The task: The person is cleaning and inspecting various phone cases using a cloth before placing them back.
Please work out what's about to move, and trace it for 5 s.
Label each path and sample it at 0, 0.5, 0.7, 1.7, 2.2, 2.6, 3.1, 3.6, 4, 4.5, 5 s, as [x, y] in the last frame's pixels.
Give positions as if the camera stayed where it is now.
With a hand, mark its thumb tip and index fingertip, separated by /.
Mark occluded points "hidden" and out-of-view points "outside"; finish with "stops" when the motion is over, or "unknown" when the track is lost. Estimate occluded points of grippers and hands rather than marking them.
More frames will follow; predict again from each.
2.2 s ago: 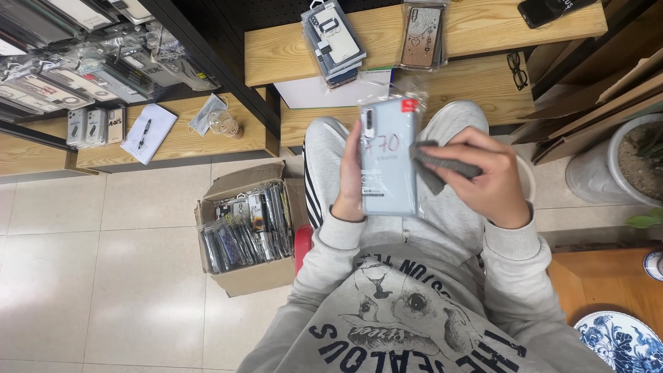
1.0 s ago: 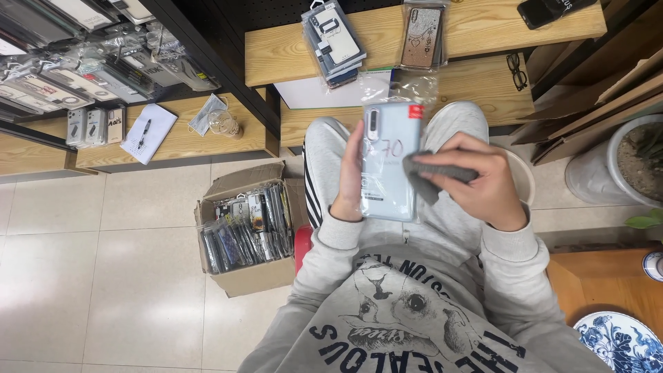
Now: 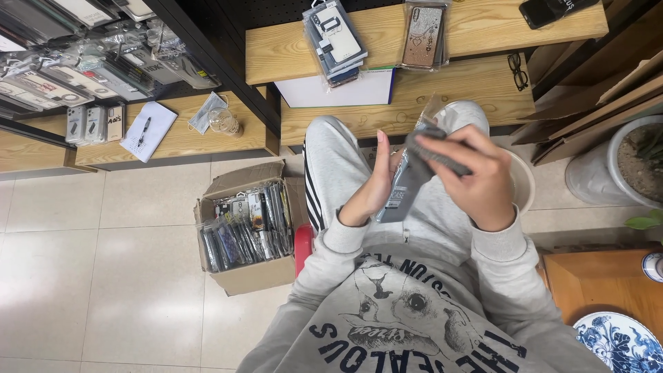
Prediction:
light blue phone case in clear plastic bag: [409, 174] [410, 172] [406, 166] [380, 148] [387, 151] [375, 147] [382, 146] [382, 145] [367, 144] [379, 148] [391, 152]
dark gray cleaning cloth: [431, 153] [444, 143] [449, 144] [408, 182] [393, 193] [403, 178] [395, 196] [403, 191] [408, 178] [418, 177] [428, 165]
left hand: [382, 128]/[415, 135] [393, 129]/[438, 134] [382, 128]/[424, 130] [343, 108]/[381, 104] [353, 112]/[398, 115] [337, 124]/[379, 117] [360, 121]/[365, 98] [362, 123]/[367, 103] [335, 124]/[380, 113] [346, 123]/[392, 107] [364, 120]/[406, 110]
right hand: [427, 151]/[420, 140] [440, 131]/[436, 122] [443, 131]/[441, 119] [408, 177]/[396, 169] [391, 190]/[377, 185] [406, 173]/[391, 167] [394, 190]/[378, 185] [398, 186]/[384, 177] [404, 173]/[392, 163] [413, 171]/[404, 163] [419, 161]/[414, 150]

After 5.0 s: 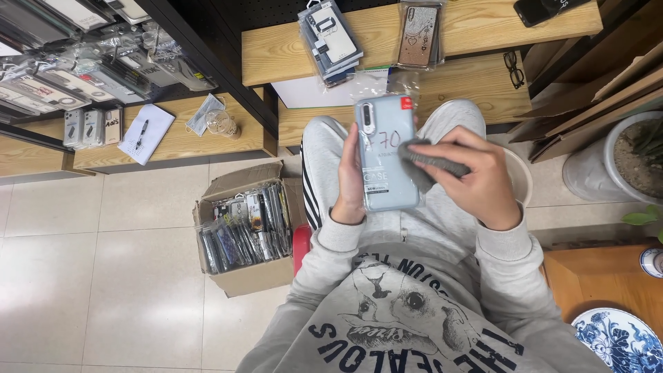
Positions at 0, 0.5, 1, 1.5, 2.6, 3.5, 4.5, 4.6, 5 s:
light blue phone case in clear plastic bag: [387, 151] [404, 164] [407, 171] [408, 171] [399, 155] [378, 147] [401, 164] [400, 165] [415, 159]
dark gray cleaning cloth: [425, 164] [449, 145] [425, 163] [437, 146] [404, 180] [401, 189] [430, 185] [422, 186] [426, 161]
left hand: [361, 120]/[402, 110] [379, 132]/[403, 127] [383, 138]/[403, 135] [406, 150]/[425, 153] [375, 116]/[412, 126] [349, 123]/[395, 112] [381, 130]/[397, 114] [392, 135]/[384, 100] [396, 143]/[423, 135]
right hand: [416, 160]/[410, 149] [439, 133]/[439, 119] [415, 156]/[410, 143] [433, 136]/[427, 124] [404, 177]/[390, 166] [399, 183]/[385, 176] [415, 179]/[418, 167] [412, 179]/[412, 171] [417, 151]/[415, 140]

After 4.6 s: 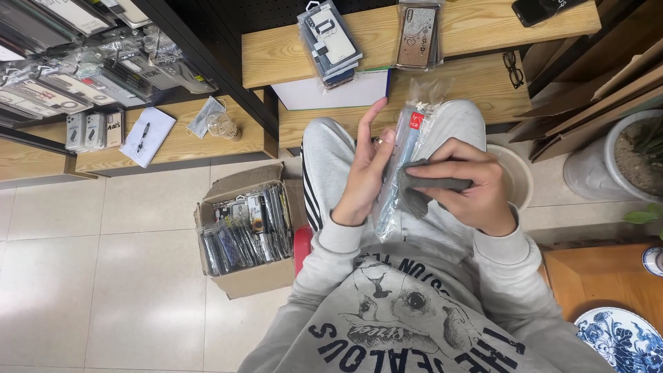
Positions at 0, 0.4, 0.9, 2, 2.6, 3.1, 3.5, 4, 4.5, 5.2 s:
light blue phone case in clear plastic bag: [400, 166] [414, 160] [424, 164] [396, 142] [416, 159] [419, 163] [423, 171] [424, 171] [416, 166] [407, 163]
dark gray cleaning cloth: [422, 186] [426, 162] [462, 135] [430, 164] [464, 133] [470, 132] [471, 136] [466, 139] [427, 160] [482, 137]
left hand: [391, 135]/[383, 101] [396, 144]/[423, 136] [419, 161]/[438, 131] [360, 138]/[388, 128] [403, 159]/[427, 128] [415, 170]/[433, 130] [420, 175]/[446, 147] [418, 170]/[444, 144] [391, 143]/[410, 139] [382, 148]/[428, 139]
right hand: [411, 179]/[412, 172] [417, 151]/[415, 140] [462, 123]/[462, 111] [420, 155]/[418, 147] [457, 123]/[458, 110] [464, 120]/[470, 107] [464, 123]/[471, 110] [459, 125]/[466, 112] [419, 153]/[418, 141] [472, 124]/[479, 113]

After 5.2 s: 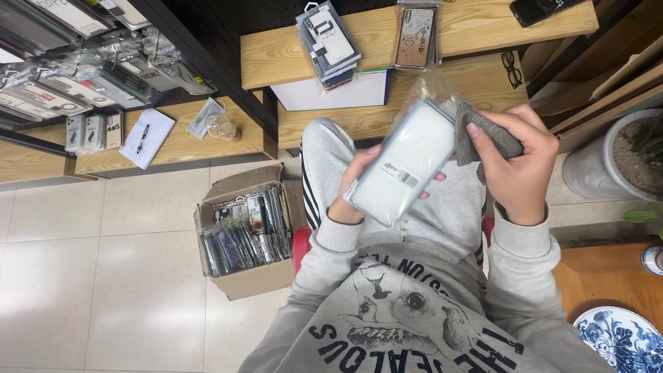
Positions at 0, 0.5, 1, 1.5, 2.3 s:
light blue phone case in clear plastic bag: [405, 162] [387, 143] [413, 153] [412, 161] [408, 144]
dark gray cleaning cloth: [480, 136] [429, 164] [416, 168] [446, 145] [407, 178]
left hand: [380, 148]/[426, 138] [357, 107]/[406, 100] [387, 124]/[433, 134] [396, 138]/[425, 132] [396, 142]/[415, 108]
right hand: [470, 123]/[476, 112] [418, 154]/[415, 145] [409, 162]/[405, 151] [438, 136]/[436, 123] [398, 175]/[389, 163]

